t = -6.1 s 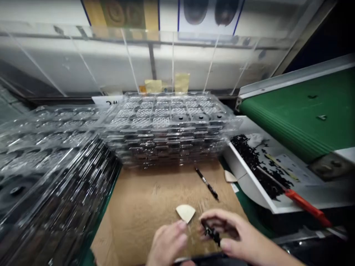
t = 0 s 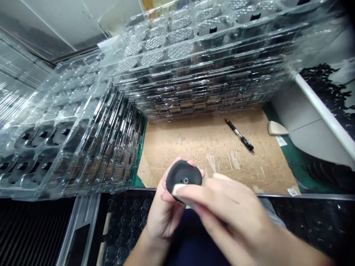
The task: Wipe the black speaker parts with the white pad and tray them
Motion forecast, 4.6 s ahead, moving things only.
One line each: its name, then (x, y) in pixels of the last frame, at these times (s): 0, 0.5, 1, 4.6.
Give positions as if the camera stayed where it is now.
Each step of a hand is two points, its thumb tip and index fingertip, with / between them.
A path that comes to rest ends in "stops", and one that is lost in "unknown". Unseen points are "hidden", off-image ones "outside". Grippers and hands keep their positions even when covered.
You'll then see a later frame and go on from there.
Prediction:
black speaker part: (184, 180) (188, 191) (189, 187) hidden
white wedge-shaped pad: (179, 191) (220, 168) (190, 176) (174, 186)
left hand: (180, 184)/(184, 160) (167, 198)/(189, 165) (180, 198)/(187, 166) unknown
right hand: (203, 197)/(183, 183) (222, 167)/(216, 157) (218, 192)/(196, 181) (214, 194)/(187, 186)

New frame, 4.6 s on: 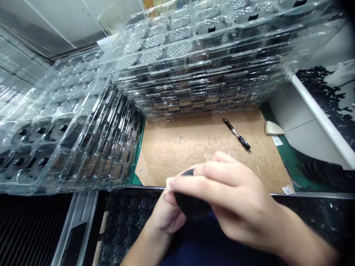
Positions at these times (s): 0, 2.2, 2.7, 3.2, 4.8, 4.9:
black speaker part: hidden (200, 191) (195, 175) (190, 178) (196, 204) (194, 197)
white wedge-shaped pad: (170, 182) (211, 170) (183, 190) (208, 152) hidden (205, 148)
right hand: (209, 190)/(184, 183) (224, 174)/(209, 169) (212, 187)/(187, 186) (211, 154)/(202, 147) (205, 193)/(179, 195) (208, 153)/(196, 146)

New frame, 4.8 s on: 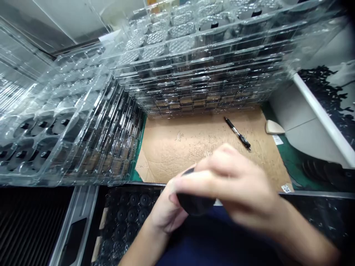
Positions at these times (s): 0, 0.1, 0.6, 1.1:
black speaker part: (195, 198) (193, 191) (173, 179) (173, 184)
white wedge-shaped pad: hidden (205, 145) (190, 157) (180, 157)
left hand: (186, 191)/(202, 174) (176, 192)/(197, 167) (167, 184)/(170, 155) (186, 203)/(159, 159)
right hand: (204, 186)/(179, 188) (207, 149)/(196, 142) (199, 160)/(192, 158) (184, 187)/(179, 180)

